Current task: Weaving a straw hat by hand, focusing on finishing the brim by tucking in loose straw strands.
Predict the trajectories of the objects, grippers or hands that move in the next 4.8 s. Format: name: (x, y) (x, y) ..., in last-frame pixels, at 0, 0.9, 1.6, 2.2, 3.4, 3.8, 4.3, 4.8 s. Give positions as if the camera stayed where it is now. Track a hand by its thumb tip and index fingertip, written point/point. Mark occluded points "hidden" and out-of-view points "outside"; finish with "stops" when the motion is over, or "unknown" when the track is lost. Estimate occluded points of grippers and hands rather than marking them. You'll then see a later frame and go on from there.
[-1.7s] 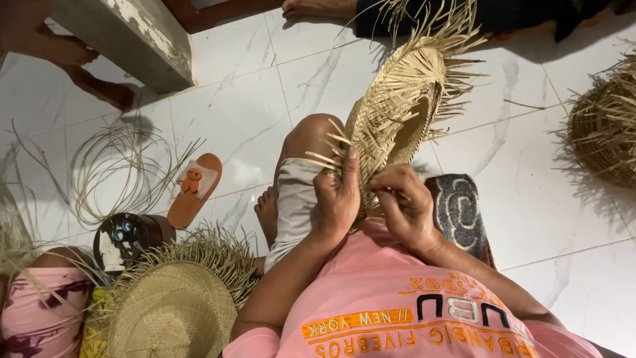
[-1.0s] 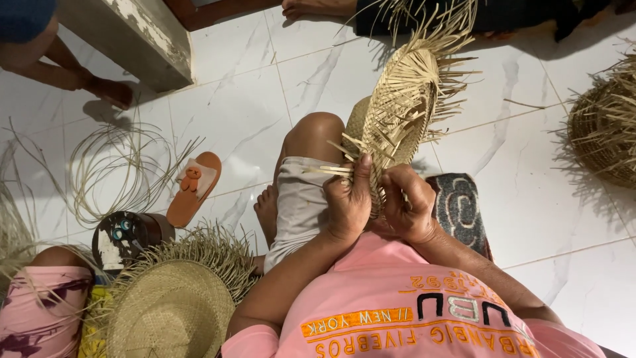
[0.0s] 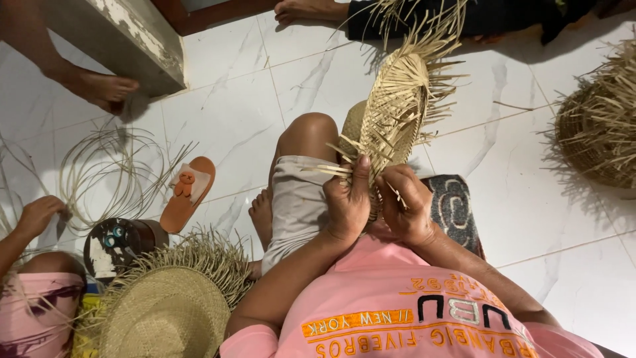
unfinished woven straw hat: (391, 119) (389, 111) (389, 116) (389, 105) (386, 117) stops
left hand: (367, 157)/(371, 183) (361, 161)/(365, 182) (366, 163)/(371, 186) (349, 162)/(357, 185) (352, 156)/(360, 184) stops
right hand: (379, 179)/(379, 177) (379, 185)/(373, 181) (380, 173)/(380, 174) (379, 192)/(381, 191) (373, 191)/(369, 188) (383, 176)/(382, 172) (385, 183)/(379, 179) (382, 194)/(372, 190)

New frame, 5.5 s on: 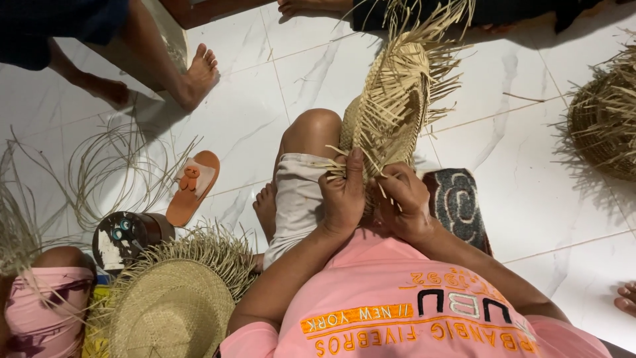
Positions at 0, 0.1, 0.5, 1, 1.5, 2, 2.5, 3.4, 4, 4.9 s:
left hand: (356, 149)/(364, 181) (357, 150)/(365, 182) (356, 153)/(363, 185) (354, 151)/(360, 183) (356, 154)/(364, 186) (362, 157)/(369, 183) (359, 150)/(366, 167) (362, 153)/(370, 179) stops
right hand: (372, 183)/(372, 180) (373, 179)/(375, 179) (388, 169)/(384, 165) (369, 194)/(372, 185) (372, 186)/(374, 184) (392, 161)/(387, 165) (379, 176)/(379, 180) (375, 187)/(375, 186) (387, 170)/(383, 171) (384, 171)/(381, 176)

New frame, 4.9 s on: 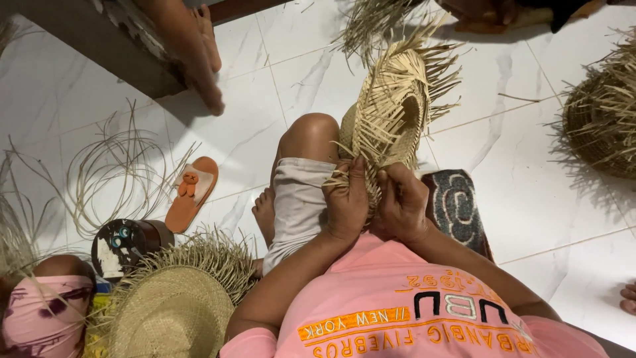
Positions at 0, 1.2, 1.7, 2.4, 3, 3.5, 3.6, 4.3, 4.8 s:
left hand: (360, 155)/(368, 179) (358, 156)/(365, 186) (361, 155)/(369, 177) (357, 148)/(368, 182) (366, 155)/(368, 197) (360, 149)/(366, 190) (358, 149)/(365, 188) (366, 159)/(369, 198) (363, 152)/(364, 196)
right hand: (382, 172)/(380, 177) (373, 187)/(372, 186) (386, 164)/(384, 168) (385, 186)/(381, 186) (380, 182)/(379, 183) (389, 169)/(382, 167) (382, 178)/(377, 177) (380, 174)/(385, 174) (389, 160)/(385, 160)

